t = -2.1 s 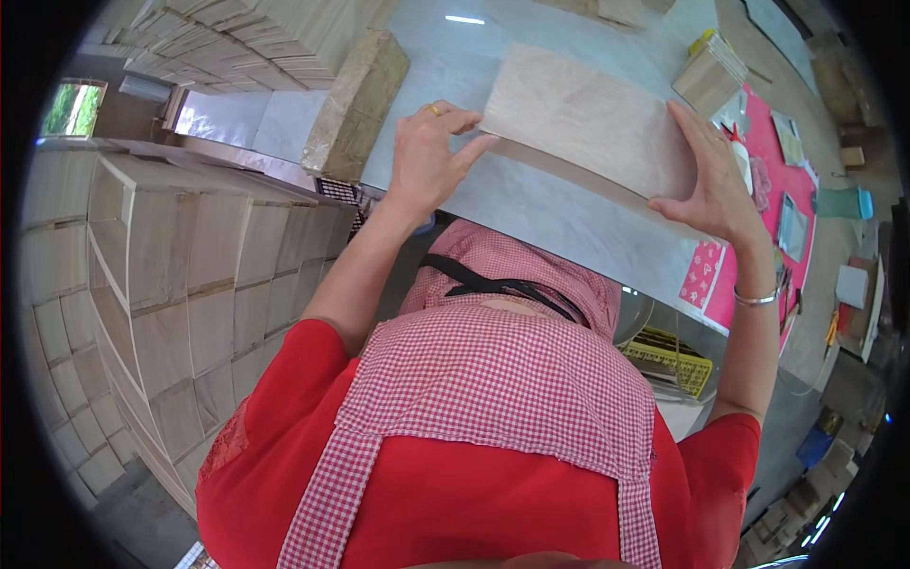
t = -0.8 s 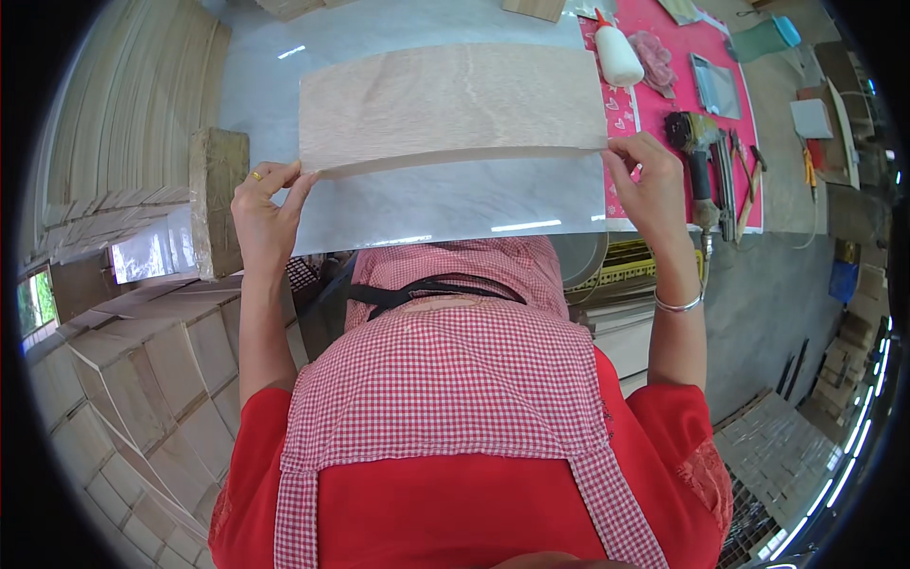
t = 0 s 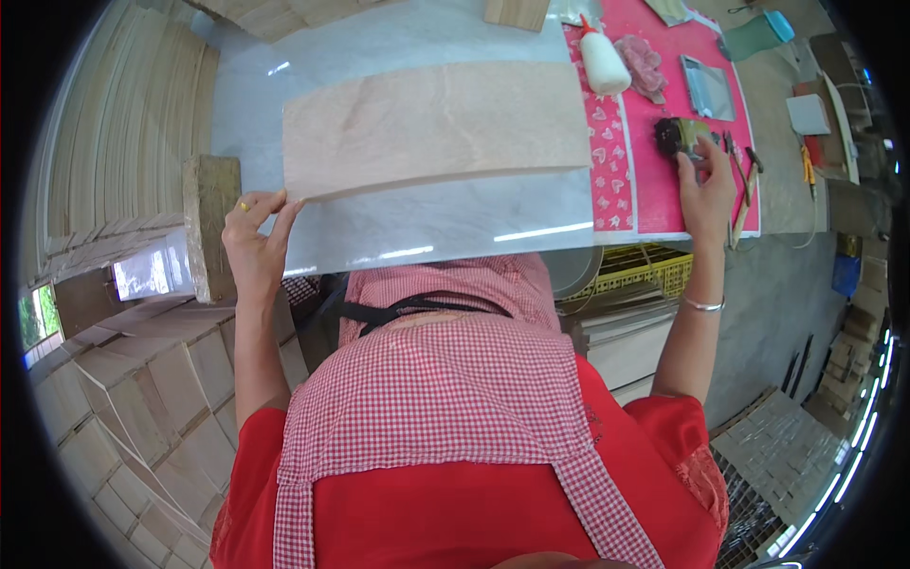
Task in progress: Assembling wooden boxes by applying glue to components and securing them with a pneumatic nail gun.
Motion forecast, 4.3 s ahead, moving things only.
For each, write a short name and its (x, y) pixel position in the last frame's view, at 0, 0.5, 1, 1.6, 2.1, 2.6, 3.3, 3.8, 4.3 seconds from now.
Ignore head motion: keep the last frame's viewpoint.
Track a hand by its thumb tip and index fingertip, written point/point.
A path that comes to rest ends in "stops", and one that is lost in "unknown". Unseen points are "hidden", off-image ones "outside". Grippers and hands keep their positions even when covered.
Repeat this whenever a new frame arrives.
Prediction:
rectangular wooden box: (438, 124) (436, 126) (447, 124) (442, 127) (422, 131) (421, 118) (416, 120) (420, 132) (436, 130)
yellow pneumatic nail gun: (690, 144) (690, 144) (690, 144) (690, 144) (685, 145) (710, 179) (680, 188) (674, 188) (598, 175)
left hand: (293, 204)/(283, 195) (290, 208)/(278, 198) (286, 204)/(275, 196) (290, 205)/(280, 200) (498, 167)/(477, 113) (534, 153)/(528, 88) (536, 158)/(532, 83) (387, 180)/(373, 96) (391, 186)/(362, 120)
right hand: (677, 153)/(690, 141) (630, 69)/(636, 61) (587, 175)/(592, 165) (585, 171)/(590, 162) (676, 177)/(701, 156) (691, 206)/(697, 213) (653, 216)/(663, 215) (647, 212)/(662, 211) (584, 213)/(603, 205)

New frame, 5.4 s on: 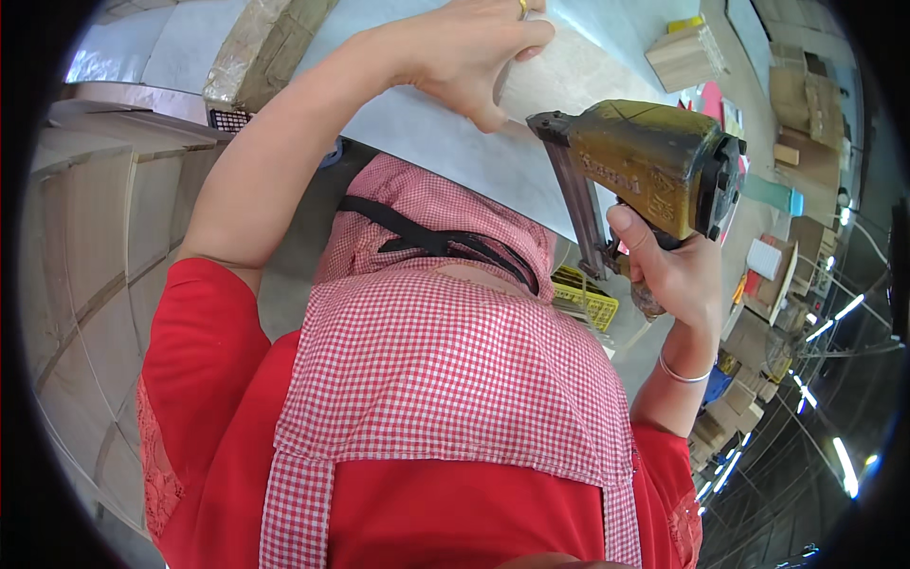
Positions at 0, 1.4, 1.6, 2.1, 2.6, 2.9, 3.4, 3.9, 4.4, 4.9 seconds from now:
rectangular wooden box: (576, 83) (596, 90) (587, 89) (581, 114) (580, 120) (584, 125) (585, 129) (582, 135) (580, 125) (597, 132)
yellow pneumatic nail gun: (647, 178) (706, 256) (693, 292) (661, 291) (662, 288) (666, 287) (689, 278) (692, 264) (690, 272) (715, 271)
left hand: (498, 112)/(523, 48) (555, 121)/(556, 106) outside outside outside outside outside outside outside (523, 151)/(540, 101)
right hand: (619, 209)/(628, 209) (676, 273)/(691, 262) (667, 308)/(686, 295) (626, 305)/(643, 289) (632, 301)/(645, 286) (638, 303)/(651, 290) (662, 294)/(670, 282) (665, 292)/(681, 260) (667, 286)/(674, 281) (694, 280)/(691, 288)

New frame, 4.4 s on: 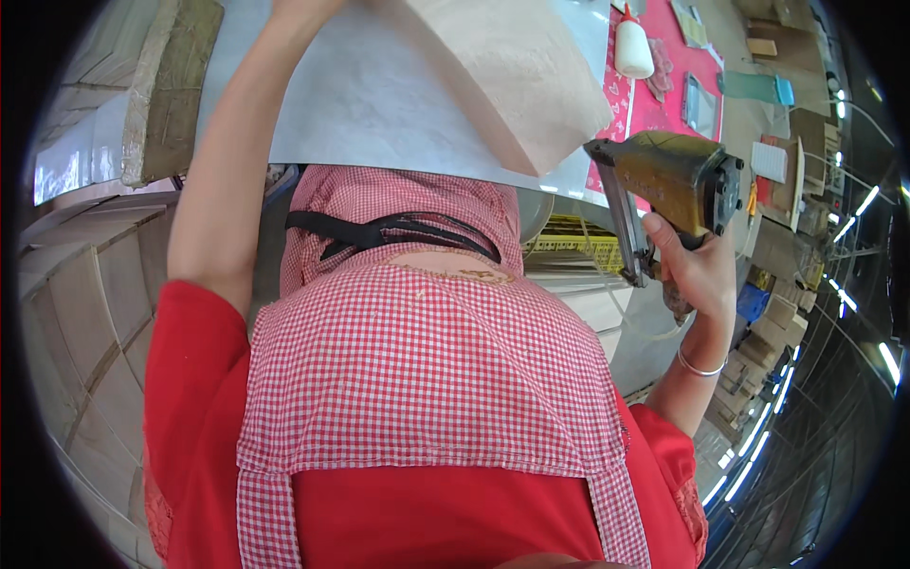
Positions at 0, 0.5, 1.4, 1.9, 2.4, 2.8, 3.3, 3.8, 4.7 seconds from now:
rectangular wooden box: (500, 64) (487, 60) (496, 62) (529, 71) (548, 75) (540, 74) (492, 64) (478, 63) (454, 40)
yellow pneumatic nail gun: (671, 189) (706, 182) (695, 199) (682, 203) (668, 191) (666, 192) (601, 181) (549, 172) (506, 63)
left hand: outside (421, 111)/(406, 53) (399, 101)/(402, 40) (463, 114)/(476, 41) (515, 89)/(526, 18) (509, 139)/(503, 46) (421, 151)/outside (424, 137)/outside (433, 139)/(385, 7)
right hand: (648, 213)/(658, 206) (682, 199)/(683, 209) (667, 215)/(668, 217) (646, 220)/(656, 211) (633, 218)/(641, 210) (630, 216)/(635, 211) (577, 222)/(589, 196) (522, 231)/(544, 189) (513, 131)/(537, 109)

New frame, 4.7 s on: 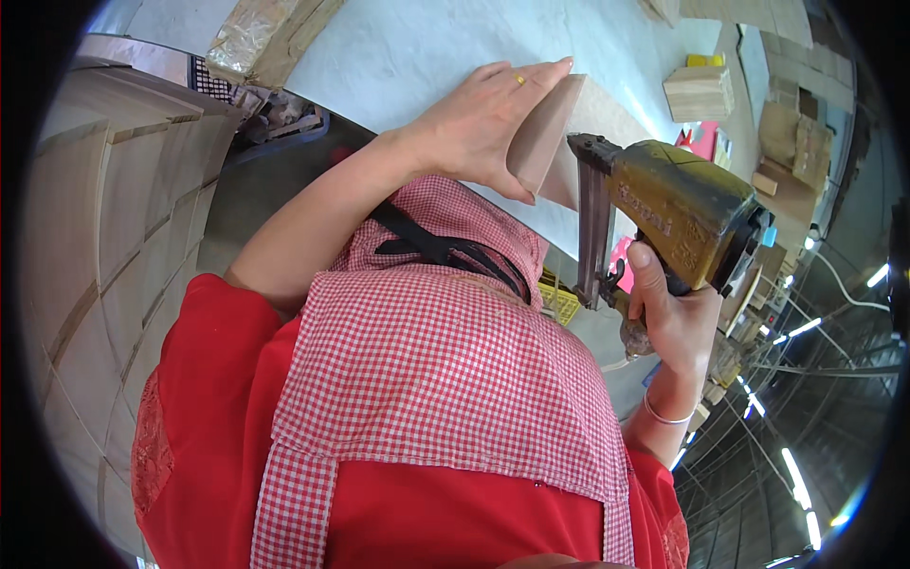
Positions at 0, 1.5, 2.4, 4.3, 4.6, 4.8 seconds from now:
rectangular wooden box: (597, 125) (552, 33) (544, 49) hidden hidden hidden
yellow pneumatic nail gun: (677, 220) (672, 260) stops
left hand: (526, 186)/(567, 61) (389, 99)/(464, 158) (447, 101)/(442, 56) unknown
right hand: (638, 247)/(644, 229) (653, 275)/(679, 274) (524, 131)/(527, 101) (506, 146)/(536, 89) (670, 95)/(701, 124) (657, 72)/(690, 103)

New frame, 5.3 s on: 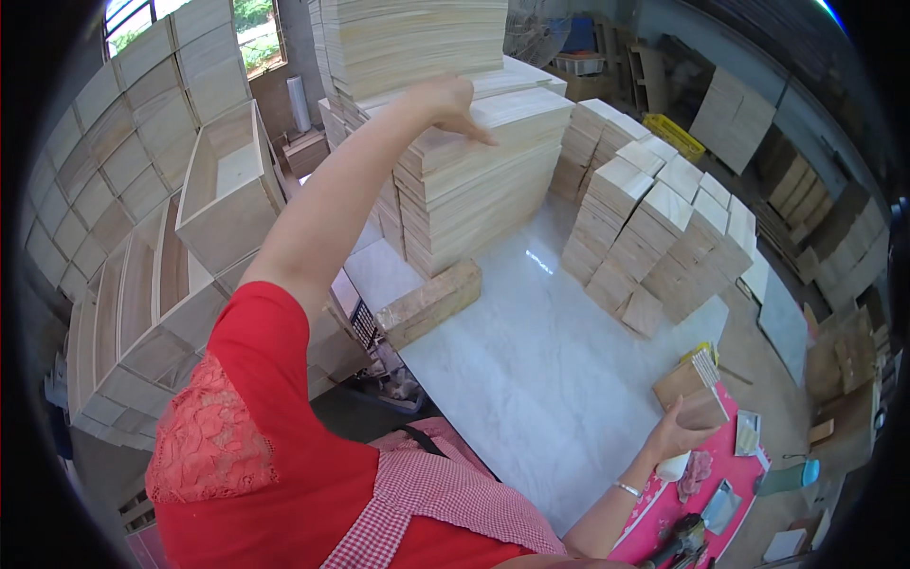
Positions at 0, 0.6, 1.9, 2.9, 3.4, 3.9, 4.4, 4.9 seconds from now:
long pale wooden plank: (491, 114) (552, 140) (485, 366) (504, 375) (515, 380) stops
small wooden end piece: (700, 410) (664, 471) (576, 458) (565, 447) stops
left hand: (493, 131)/(459, 95) (526, 105)/(530, 96) (515, 443)/(565, 409) unknown
right hand: (680, 398)/(720, 422) (643, 457)/(682, 474) (558, 464)/(584, 454) unknown

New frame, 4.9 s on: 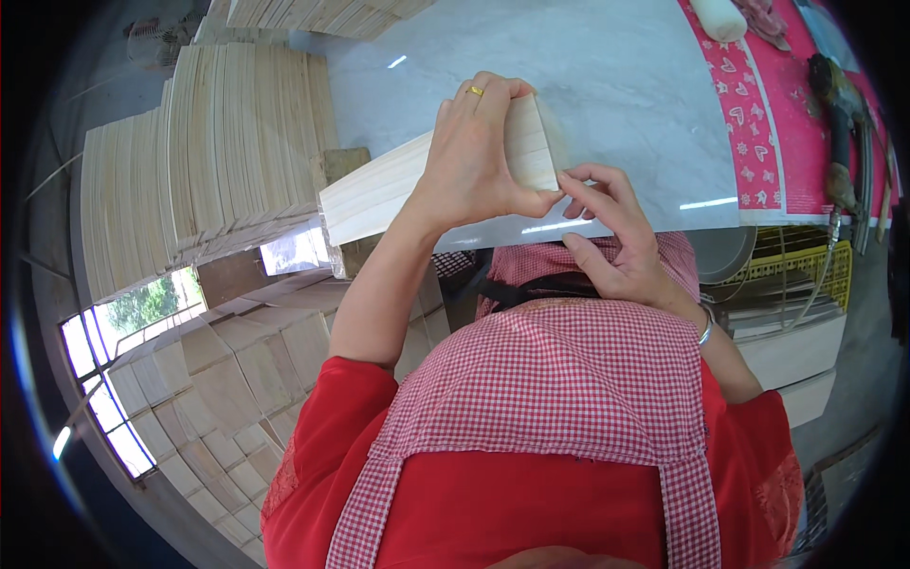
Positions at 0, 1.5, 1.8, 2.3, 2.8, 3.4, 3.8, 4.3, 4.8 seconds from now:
yellow pneumatic nail gun: (836, 101) (836, 101) (836, 101) (836, 101) (836, 101) (836, 101) (837, 98) (836, 77) (724, 122)
long pale wooden plank: (427, 172) (430, 175) (431, 174) (430, 174) (430, 173) (431, 173) (428, 171) (428, 151) (428, 145)
small wooden end piece: (552, 142) (553, 145) (554, 143) (554, 139) (554, 141) (566, 149) (573, 154) (582, 160) (579, 168)
right hand: (574, 241)/(562, 175) (573, 185)/(561, 132) (592, 229)/(572, 184) (583, 233)/(576, 184) (581, 237)/(570, 181) (648, 195)/(645, 159) (825, 154)/(851, 132) (840, 125)/(852, 102) (740, 177)/(727, 113)

